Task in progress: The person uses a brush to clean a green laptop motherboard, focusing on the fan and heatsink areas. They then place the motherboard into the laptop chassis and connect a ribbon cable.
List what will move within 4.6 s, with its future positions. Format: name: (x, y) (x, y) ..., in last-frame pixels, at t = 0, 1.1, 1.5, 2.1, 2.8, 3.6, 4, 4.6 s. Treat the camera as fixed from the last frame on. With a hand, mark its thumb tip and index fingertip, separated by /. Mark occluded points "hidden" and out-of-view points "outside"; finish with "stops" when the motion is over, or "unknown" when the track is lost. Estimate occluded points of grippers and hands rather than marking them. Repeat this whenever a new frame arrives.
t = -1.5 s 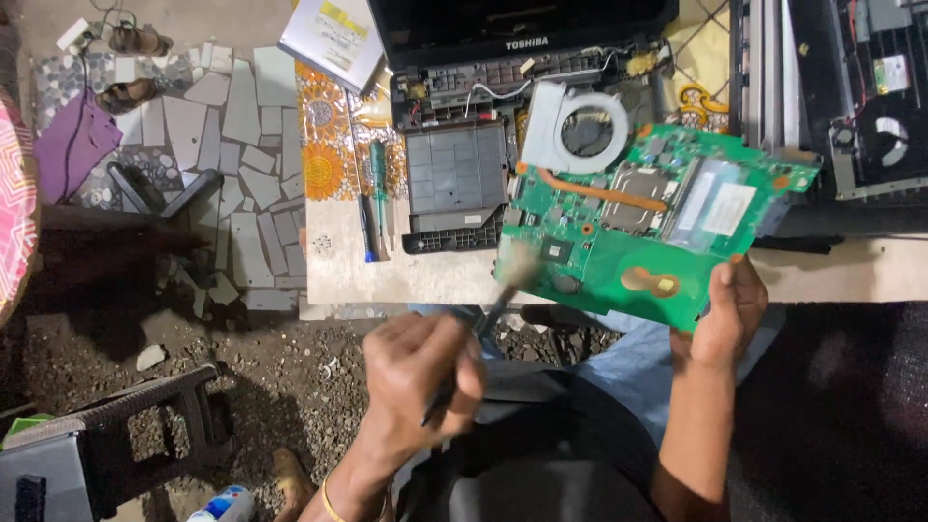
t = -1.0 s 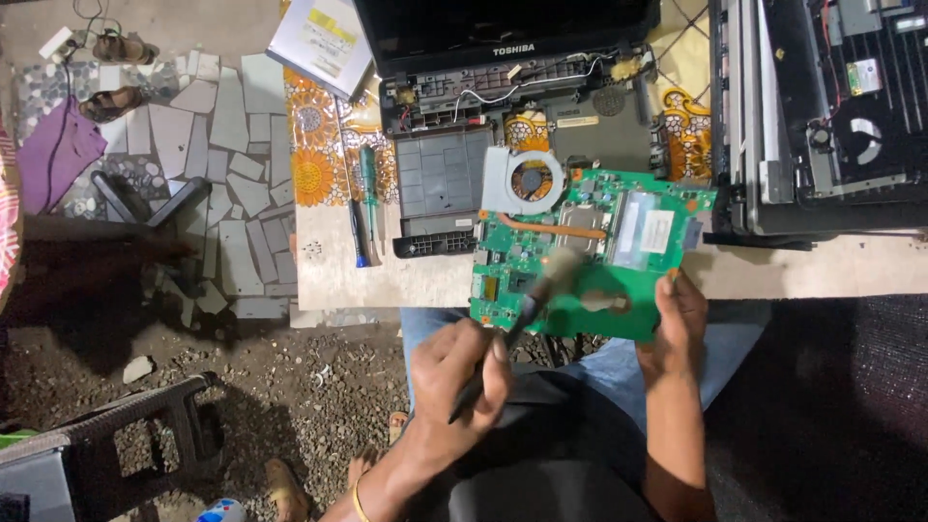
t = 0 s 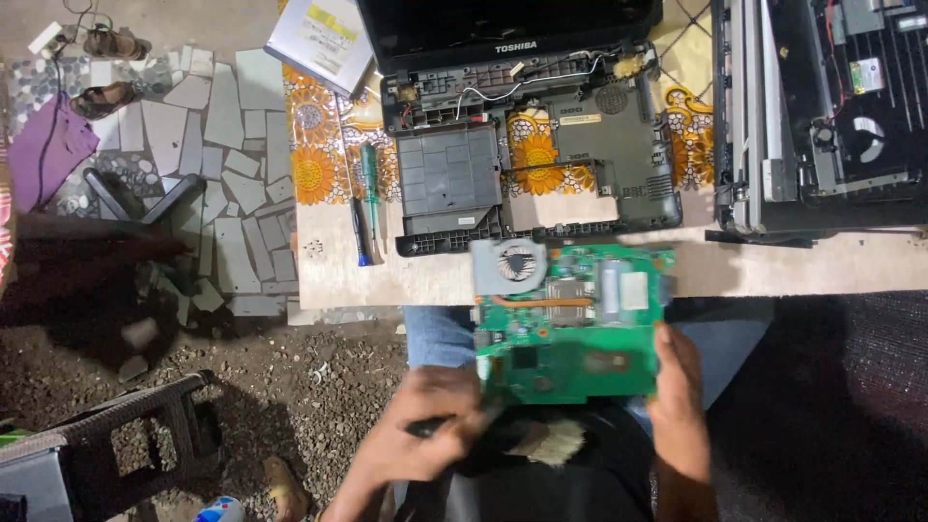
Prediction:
green laptop motherboard: (571, 322) (620, 219) (607, 202) (595, 204) stops
paintbrush with dark handle: (493, 432) (356, 254) (356, 266) (352, 258) (320, 276) (324, 288) (390, 194) (404, 196)
tiny dark fragments: hidden hidden hidden hidden (450, 195) (454, 194) (527, 225) (664, 282)
left hand: (485, 416)/(451, 439) (373, 285)/(374, 267) (370, 294)/(376, 283) (367, 291)/(371, 278) (333, 308)/(341, 290) (335, 313)/(341, 299) (389, 220)/(383, 200) (406, 210)/(413, 207)
right hand: (661, 328)/(650, 330) (715, 219)/(702, 227) (692, 192)/(694, 202) (675, 242)/(676, 209) (458, 205)/(447, 192) (455, 195)/(454, 196) (534, 180)/(534, 170) (668, 279)/(669, 281)

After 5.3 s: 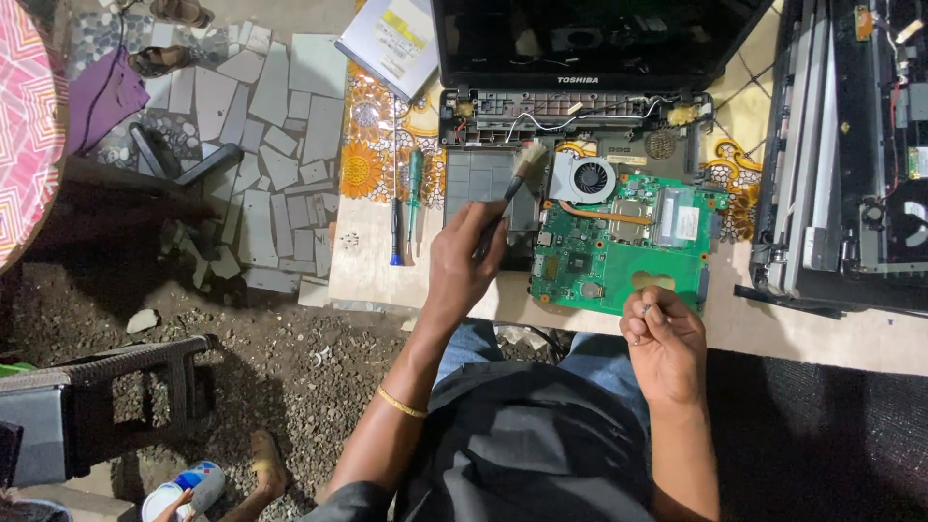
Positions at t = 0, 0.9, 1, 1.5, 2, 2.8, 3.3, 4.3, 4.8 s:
paintbrush with dark handle: (508, 196) (494, 208) (509, 199) (517, 200) (503, 195) (568, 133) (606, 126) (708, 133) (692, 144)
tiny dark fragments: (645, 309) (646, 297) (648, 298) (663, 303) (659, 301) (696, 311) (703, 316) (711, 325) (709, 322)
left hand: (505, 227)/(507, 215) (505, 238)/(507, 224) (517, 227)/(519, 214) (527, 228)/(528, 215) (507, 221)/(509, 212) (584, 133)/(586, 138) (615, 122)/(619, 129) (731, 140)/(738, 129) (715, 143)/(703, 145)
right hand: (648, 310)/(646, 297) (648, 300)/(645, 287) (648, 303)/(647, 290) (664, 308)/(663, 296) (659, 307)/(658, 293) (697, 317)/(694, 304) (704, 320)/(701, 308) (708, 332)/(705, 322) (707, 330)/(704, 320)

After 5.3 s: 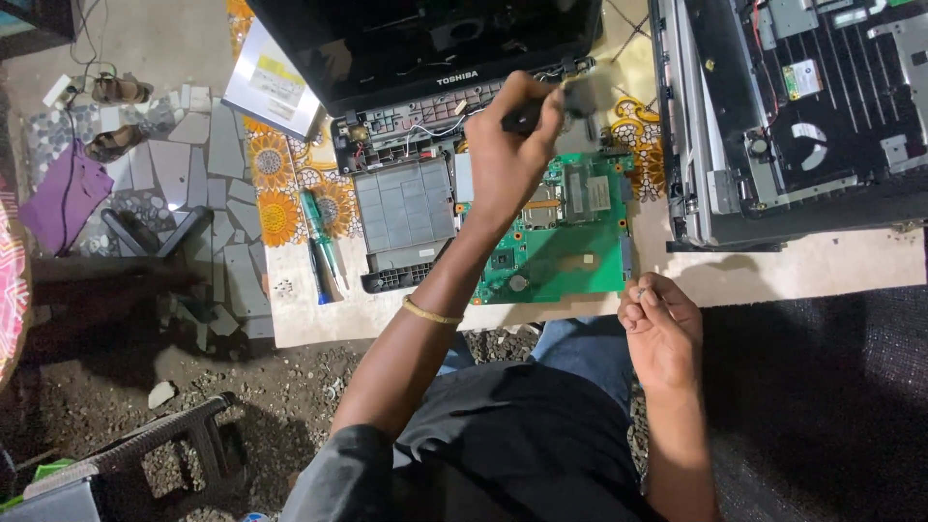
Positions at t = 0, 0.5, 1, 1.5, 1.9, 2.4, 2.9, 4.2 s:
paintbrush with dark handle: (539, 112) (533, 111) (490, 167) (265, 235) (237, 301) (225, 316) (222, 319) (366, 295)
tiny dark fragments: (641, 290) (638, 292) hidden hidden hidden hidden (394, 304) (394, 304)
left hand: (557, 97)/(554, 114) (546, 109)/(540, 113) (507, 159)/(508, 151) (232, 251)/(237, 237) (192, 338)/(199, 329) (181, 354)/(188, 347) (181, 352)/(187, 346) (370, 305)/(372, 299)
right hand: (644, 298)/(641, 288) (638, 298)/(635, 288) (674, 282)/(679, 274) (484, 306)/(477, 293) (399, 319)/(404, 321) (403, 318)/(405, 320) (431, 301)/(418, 286) (611, 249)/(619, 249)

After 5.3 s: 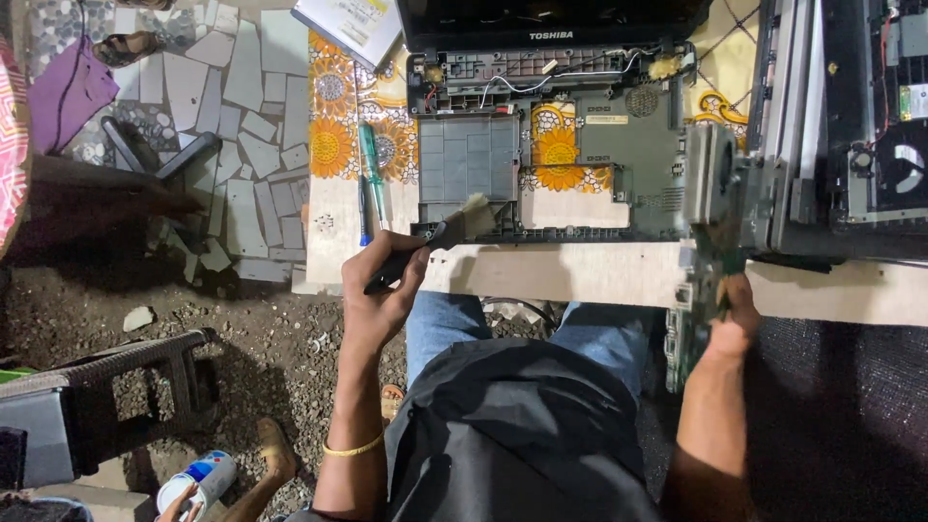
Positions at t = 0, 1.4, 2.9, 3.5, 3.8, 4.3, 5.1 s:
green laptop motherboard: (705, 249) (603, 337) (591, 334) stops
paintbrush with dark handle: (428, 244) (631, 173) (629, 129) (674, 128) (584, 147) (495, 177) (447, 226)
left hand: (426, 254)/(428, 249) (614, 198)/(647, 169) (646, 159)/(645, 148) (690, 136)/(689, 126) (604, 170)/(601, 145) (501, 176)/(502, 182) (451, 233)/(449, 237)
right hand: (721, 266)/(716, 259) (668, 293)/(644, 232) (663, 291)/(648, 230) (660, 288)/(649, 227) (660, 290)/(645, 229) (658, 293)/(644, 231) (659, 291)/(637, 234)

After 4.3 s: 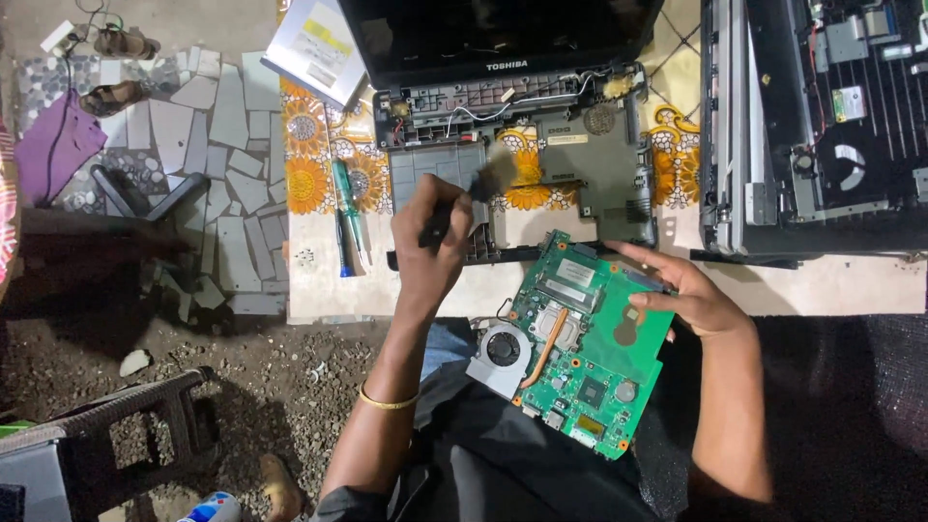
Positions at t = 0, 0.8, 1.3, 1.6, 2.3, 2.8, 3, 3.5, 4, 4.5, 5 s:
green laptop motherboard: (576, 344) (576, 342) (576, 341) (576, 340) (577, 342) (577, 344) (575, 344) (572, 341) (596, 322) (587, 194) (583, 233)
paintbrush with dark handle: (461, 203) (417, 254) (396, 252) (319, 234) (403, 190) (322, 183) stops
left hand: (466, 202)/(468, 208) (422, 261)/(419, 265) (408, 265)/(404, 265) (333, 238)/(334, 245) (409, 210)/(409, 208) (336, 213)/(336, 185) (322, 237)/(337, 191) (464, 276)/(471, 239) (466, 278)/(475, 244) (465, 277)/(480, 253) (466, 279)/(479, 255)
right hand: (632, 302)/(615, 242) (633, 300)/(609, 245) (633, 300)/(609, 245) (633, 300)/(609, 246) (633, 301)/(609, 247) (632, 302)/(609, 247) (632, 302)/(609, 247) (631, 298)/(609, 245) (667, 285)/(653, 249) (659, 213)/(673, 185) (650, 260)/(667, 231)

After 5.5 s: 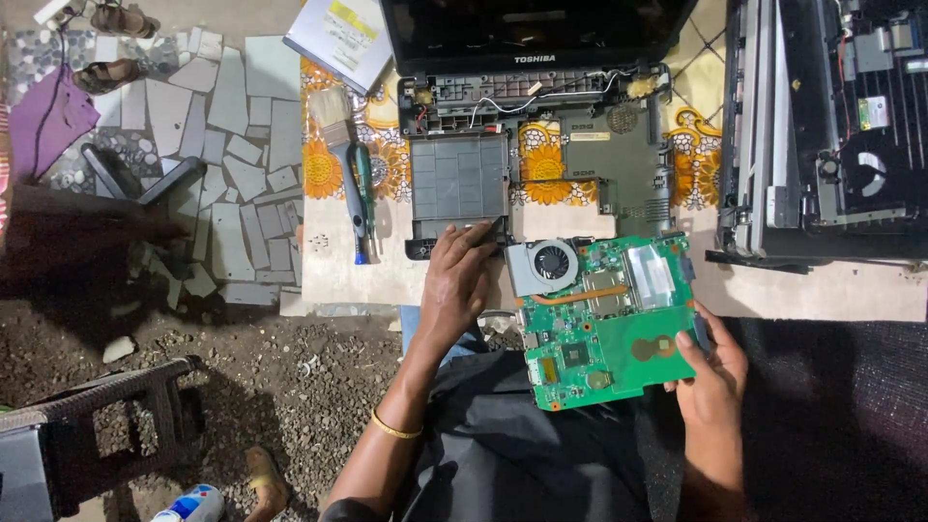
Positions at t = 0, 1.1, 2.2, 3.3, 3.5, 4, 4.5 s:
green laptop motherboard: (605, 318) (604, 304) (564, 269) (584, 248) (613, 202) (769, 173) (659, 203)
left hand: (486, 273)/(498, 249) (495, 269)/(499, 228) (481, 258)/(506, 233) (508, 270)/(459, 215) (508, 267)/(461, 212) (504, 265)/(478, 216) (502, 262)/(484, 220)
right hand: (683, 338)/(693, 308) (683, 322)/(701, 278) (643, 237)/(653, 216) (542, 313)/(524, 286) (636, 233)/(646, 203) (896, 205)/(925, 182) (759, 230)/(766, 227)

